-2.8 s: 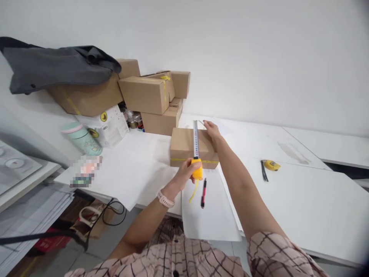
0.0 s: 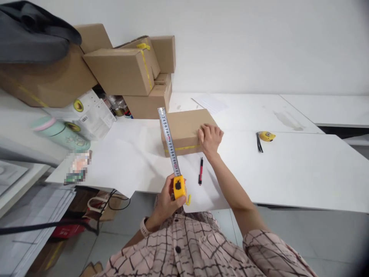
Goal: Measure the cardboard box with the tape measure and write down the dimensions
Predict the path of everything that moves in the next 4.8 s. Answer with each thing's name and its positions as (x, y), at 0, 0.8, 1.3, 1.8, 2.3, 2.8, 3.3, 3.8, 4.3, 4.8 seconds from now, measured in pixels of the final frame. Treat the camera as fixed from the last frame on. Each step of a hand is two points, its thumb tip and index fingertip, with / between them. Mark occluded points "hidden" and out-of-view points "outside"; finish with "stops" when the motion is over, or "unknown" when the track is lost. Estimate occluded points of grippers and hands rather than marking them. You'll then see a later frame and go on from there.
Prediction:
orange-yellow tape measure with yellow strap: hidden (189, 189) (181, 154) (173, 164) (166, 162) stops
red and black pen: (201, 171) (201, 171) (201, 171) (203, 173) (204, 169) (190, 150) (194, 154) stops
right hand: (201, 128)/(201, 127) (198, 165)/(194, 167) (198, 169)/(199, 165) (202, 170)/(202, 171) (202, 164)/(196, 162) (189, 143)/(184, 148) (185, 151)/(189, 155) stops

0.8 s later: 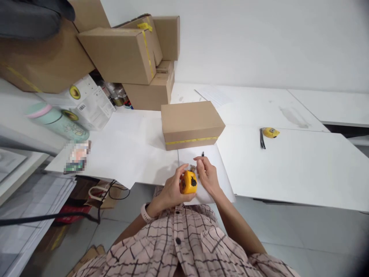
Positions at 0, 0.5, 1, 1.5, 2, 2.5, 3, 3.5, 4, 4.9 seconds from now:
orange-yellow tape measure with yellow strap: (190, 182) (182, 147) (173, 156) (166, 154) stops
red and black pen: (203, 156) (202, 165) (204, 167) (205, 163) (192, 144) (195, 147) stops
left hand: (194, 194)/(188, 165) (186, 153)/(182, 136) (174, 161)/(177, 149) (187, 166)/(187, 157) stops
right hand: (199, 159)/(195, 161) (198, 162)/(200, 159) (203, 164)/(202, 165) (203, 158)/(198, 156) (191, 136)/(186, 141) (186, 144)/(190, 148) (187, 145)/(191, 149) stops

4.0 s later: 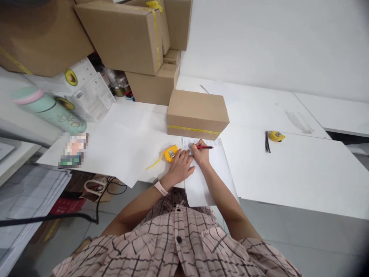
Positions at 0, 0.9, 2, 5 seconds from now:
red and black pen: (202, 147) (204, 146) (203, 146) (210, 166)
right hand: (194, 145)/(198, 149) (195, 145)/(199, 149) (195, 145)/(200, 148) (220, 107)/(223, 106)

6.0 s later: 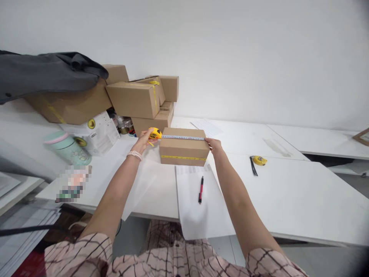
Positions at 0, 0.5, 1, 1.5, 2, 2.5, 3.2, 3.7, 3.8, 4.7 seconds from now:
orange-yellow tape measure with yellow strap: (155, 135) (158, 145) (186, 171) (190, 155) (190, 158) (190, 158) (160, 150) (190, 173) (198, 180) (204, 184)
left hand: (155, 129)/(155, 132) (159, 144)/(154, 142) (189, 166)/(193, 168) (190, 146)/(193, 151) (191, 150)/(194, 154) (192, 152)/(194, 154) (163, 148)/(162, 144) (195, 175)/(192, 164) (204, 182)/(199, 171) (211, 184)/(204, 175)
right hand: (204, 139)/(207, 139) (209, 132)/(209, 134) (189, 130)/(188, 132) (190, 131)/(186, 129) (189, 131)/(186, 130) (188, 129)/(186, 133) (207, 135)/(206, 134) (207, 129)/(203, 129) (208, 129)/(203, 129) (204, 131)/(198, 127)

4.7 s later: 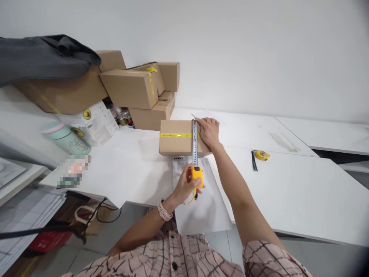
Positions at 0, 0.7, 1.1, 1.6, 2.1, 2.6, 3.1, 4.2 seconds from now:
orange-yellow tape measure with yellow strap: (197, 177) (188, 190) (184, 197) (182, 198) (165, 174) (150, 167) (147, 167) (147, 167)
red and black pen: (196, 195) (196, 195) (196, 195) (196, 195) (190, 179) (196, 176) (215, 167) (218, 173)
right hand: (201, 123)/(195, 118) (195, 144)/(197, 138) (213, 135)/(205, 134) (203, 153)/(203, 152) (192, 171)/(200, 167) (200, 172)/(196, 170) (209, 170)/(209, 168) (213, 172)/(211, 167)

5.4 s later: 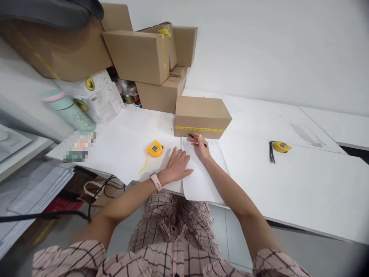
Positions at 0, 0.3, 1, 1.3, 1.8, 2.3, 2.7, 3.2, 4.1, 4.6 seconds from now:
red and black pen: (197, 140) (205, 141) stops
left hand: (193, 169)/(190, 159) (195, 161)/(194, 156) (195, 160)/(196, 154) stops
right hand: (200, 135)/(193, 137) (199, 136)/(197, 142) (194, 139)/(197, 143) stops

